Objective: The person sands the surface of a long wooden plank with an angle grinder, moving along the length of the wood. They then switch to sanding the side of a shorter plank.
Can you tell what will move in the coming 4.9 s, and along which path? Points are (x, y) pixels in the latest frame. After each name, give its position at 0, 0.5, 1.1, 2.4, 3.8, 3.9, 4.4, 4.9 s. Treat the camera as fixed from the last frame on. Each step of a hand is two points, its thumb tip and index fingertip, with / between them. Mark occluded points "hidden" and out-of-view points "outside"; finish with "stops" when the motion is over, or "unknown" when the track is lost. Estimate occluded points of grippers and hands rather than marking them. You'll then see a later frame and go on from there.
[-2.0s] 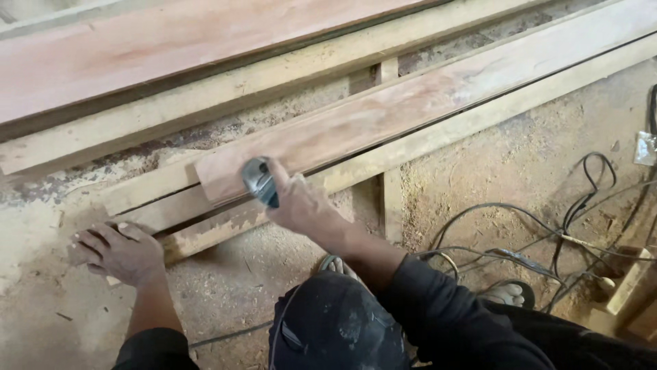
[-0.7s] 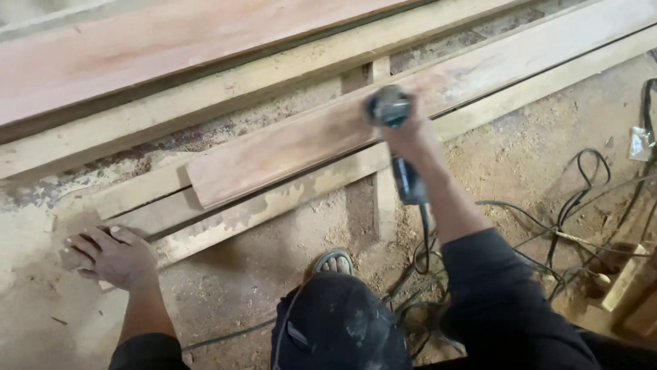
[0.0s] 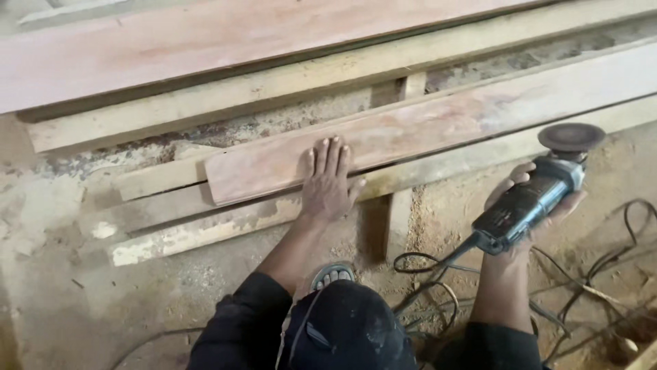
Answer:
teal corded angle grinder: (536, 193) (501, 167) (397, 176) (415, 170) (423, 183) (453, 177) (399, 185) (511, 167)
left hand: (362, 178)/(346, 145) (248, 150)/(217, 140) (244, 147)/(219, 137) (240, 148)/(222, 141) stops
right hand: (580, 196)/(540, 160) (518, 158)/(493, 136) (378, 187)/(394, 137) (395, 177)/(408, 131) (414, 189)/(425, 141) (441, 179)/(460, 135) (397, 194)/(404, 148) (498, 166)/(521, 127)

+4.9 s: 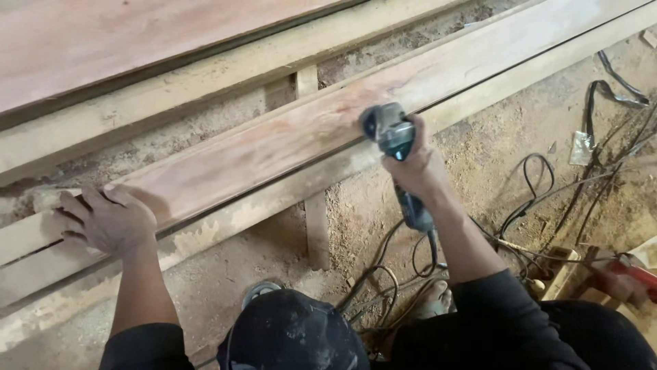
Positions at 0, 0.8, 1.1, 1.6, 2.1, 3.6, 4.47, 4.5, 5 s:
teal corded angle grinder: (401, 162) (411, 158) (342, 183) (359, 169) (271, 205) (347, 137) (356, 136) (342, 142) (196, 207)
left hand: (105, 191)/(87, 184) (105, 189)/(84, 182) (105, 189)/(88, 183) (103, 188)/(88, 183) (101, 187)/(87, 181) (101, 189)/(84, 180) (92, 194)/(54, 187) (90, 197)/(50, 190) (81, 214)/(36, 207)
right hand: (389, 164)/(403, 121) (399, 158)/(415, 117) (334, 186)/(336, 135) (347, 174)/(350, 125) (268, 219)/(266, 163) (328, 136)/(339, 94) (340, 133)/(354, 91) (326, 138)/(337, 97) (189, 224)/(181, 169)

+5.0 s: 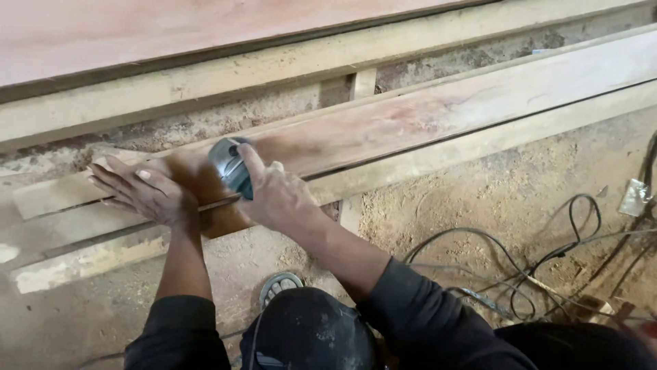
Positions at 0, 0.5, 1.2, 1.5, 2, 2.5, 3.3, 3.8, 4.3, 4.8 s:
teal corded angle grinder: (249, 187) (321, 165) (442, 132) (477, 124) (450, 141) (474, 126) (449, 150) (438, 157) (441, 163) (461, 154)
left hand: (139, 174)/(102, 160) (140, 173)/(109, 154) (143, 165)/(108, 153) (146, 164)/(111, 153) (149, 161)/(118, 147) (147, 161)/(118, 149) (156, 156)/(137, 144) (164, 155)/(145, 147) (164, 156)/(152, 150) (164, 154)/(152, 149)
right hand: (241, 202)/(241, 148) (315, 166)/(319, 118) (434, 128)/(451, 86) (467, 115)/(496, 77) (433, 129)/(457, 94) (464, 121)/(486, 78) (434, 147)/(454, 104) (422, 153)/(441, 109) (428, 162)/(446, 119) (447, 153)/(466, 109)

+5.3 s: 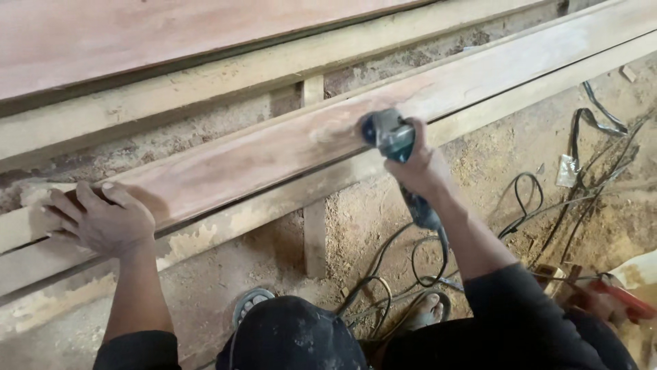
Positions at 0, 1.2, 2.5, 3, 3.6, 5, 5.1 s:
teal corded angle grinder: (403, 165) (333, 187) (389, 171) (375, 177) (397, 166) (432, 117) (402, 128)
right hand: (391, 164)/(402, 123) (332, 188)/(331, 143) (382, 171)/(392, 130) (369, 175)/(380, 132) (392, 167)/(398, 126) (422, 114)/(436, 77) (388, 122)/(402, 88)

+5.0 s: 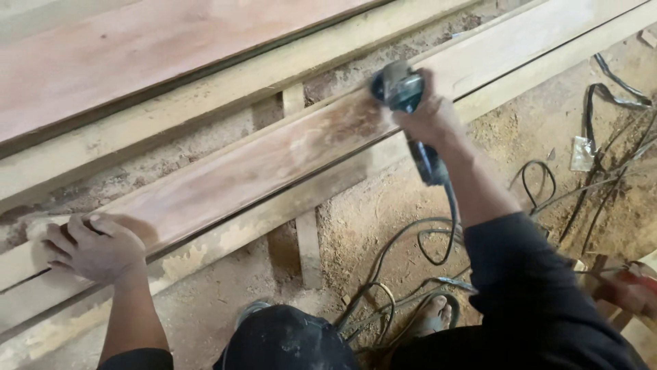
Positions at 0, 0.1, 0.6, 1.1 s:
teal corded angle grinder: (413, 119) (381, 135) (336, 156) (346, 157)
right hand: (400, 118)/(413, 77) (365, 130)/(376, 93) (317, 149)/(324, 112) (338, 151)/(340, 114)

